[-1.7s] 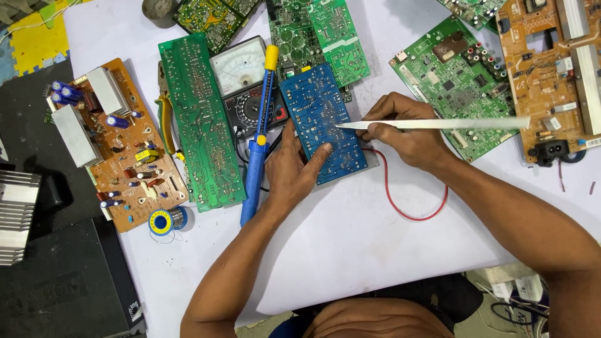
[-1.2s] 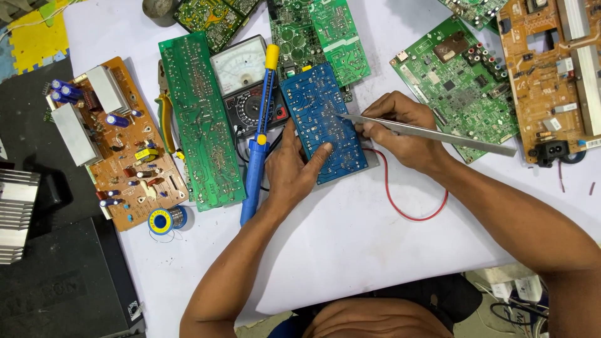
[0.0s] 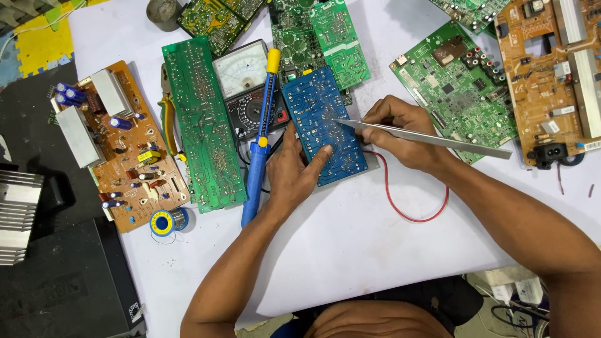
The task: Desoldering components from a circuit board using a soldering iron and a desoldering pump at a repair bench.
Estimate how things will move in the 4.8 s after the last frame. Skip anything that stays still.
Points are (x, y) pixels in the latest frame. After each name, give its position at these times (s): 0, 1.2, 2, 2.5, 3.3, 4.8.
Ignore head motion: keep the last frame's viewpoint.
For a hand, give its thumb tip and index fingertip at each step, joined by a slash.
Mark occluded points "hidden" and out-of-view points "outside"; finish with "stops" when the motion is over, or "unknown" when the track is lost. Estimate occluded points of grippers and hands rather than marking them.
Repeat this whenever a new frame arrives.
right hand: (367, 133)/(369, 125) (363, 134)/(364, 130) (361, 137)/(360, 131) (359, 134)/(358, 129) (361, 134)/(359, 131) (359, 131)/(360, 126)

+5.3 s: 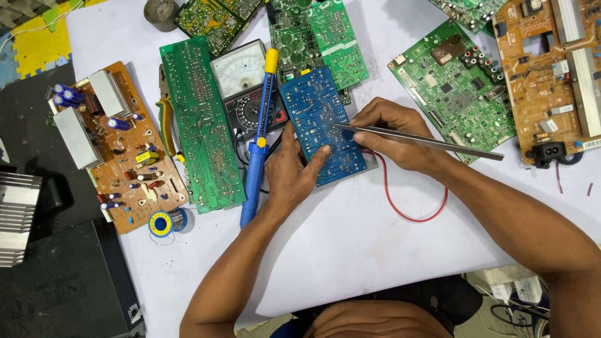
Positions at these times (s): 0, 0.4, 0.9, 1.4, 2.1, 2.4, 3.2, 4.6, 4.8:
long metal tweezers: (419, 141) (418, 141) (423, 138) (426, 130) (431, 125) (432, 129) (433, 124) (399, 136) (403, 131)
left hand: (329, 147)/(295, 118) (329, 147)/(295, 118) (329, 147)/(294, 119) (329, 147)/(295, 118) (328, 147)/(294, 119) (328, 148)/(294, 120) (327, 148)/(294, 119) (314, 131)/(294, 115) (313, 132)/(293, 115)
right hand: (356, 134)/(355, 127) (354, 131)/(355, 123) (360, 135)/(361, 130) (360, 133)/(361, 129) (363, 137)/(365, 136) (362, 136)/(363, 134) (364, 137)/(366, 136) (344, 119)/(344, 109) (344, 119)/(346, 111)

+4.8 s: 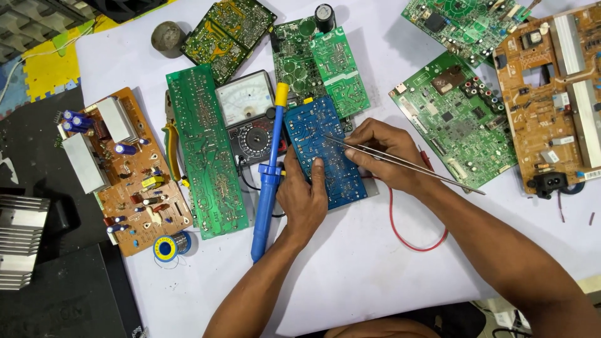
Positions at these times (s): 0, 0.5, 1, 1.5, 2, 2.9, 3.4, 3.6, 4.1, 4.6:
long metal tweezers: (405, 164) (420, 157) (423, 148) (416, 155) (420, 158) (425, 152) (423, 149) (424, 152) (418, 158) (420, 160)
right hand: (347, 151)/(348, 143) (354, 156)/(355, 152) (357, 149)/(359, 146) (352, 146)/(355, 142) (354, 149)/(356, 145) (357, 153)/(360, 150) (357, 155)/(358, 151) (357, 159)/(358, 154) (354, 151)/(356, 144) (355, 157)/(356, 152)

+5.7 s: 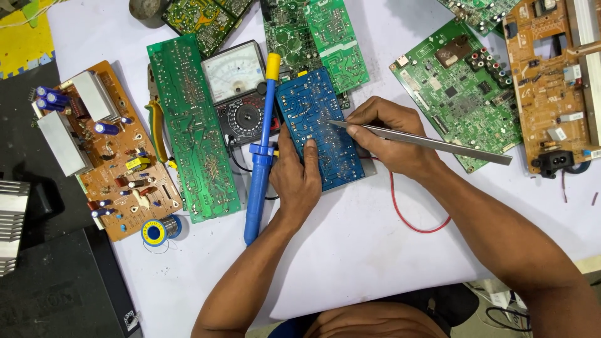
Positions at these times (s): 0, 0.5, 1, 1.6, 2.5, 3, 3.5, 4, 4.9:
long metal tweezers: (421, 141) (427, 122) (431, 121) (427, 124) (426, 131) (426, 134) (432, 132) (427, 137) (434, 125)
right hand: (350, 129)/(351, 126) (354, 134)/(359, 134) (355, 130)/(358, 129) (354, 134)/(357, 132) (356, 127)/(358, 119) (353, 134)/(356, 129) (356, 145)/(358, 140) (354, 139)/(355, 132) (357, 136)/(361, 132)

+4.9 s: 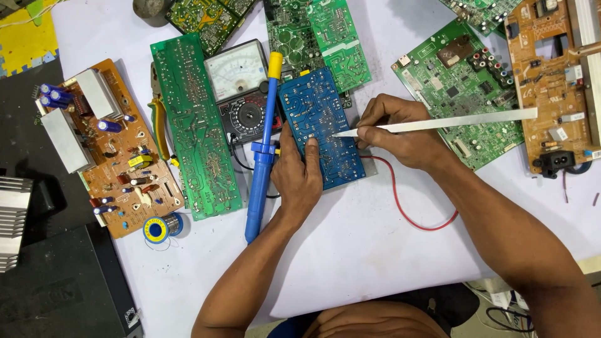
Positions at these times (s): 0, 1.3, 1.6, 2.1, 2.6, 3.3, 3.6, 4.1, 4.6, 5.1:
right hand: (358, 135)/(362, 131) (358, 126)/(360, 120) (358, 138)/(362, 133) (362, 121)/(364, 116) (361, 133)/(364, 128) (359, 126)/(361, 120) (356, 136)/(358, 132) (358, 126)/(360, 118) (356, 133)/(360, 128) (357, 130)/(361, 125)

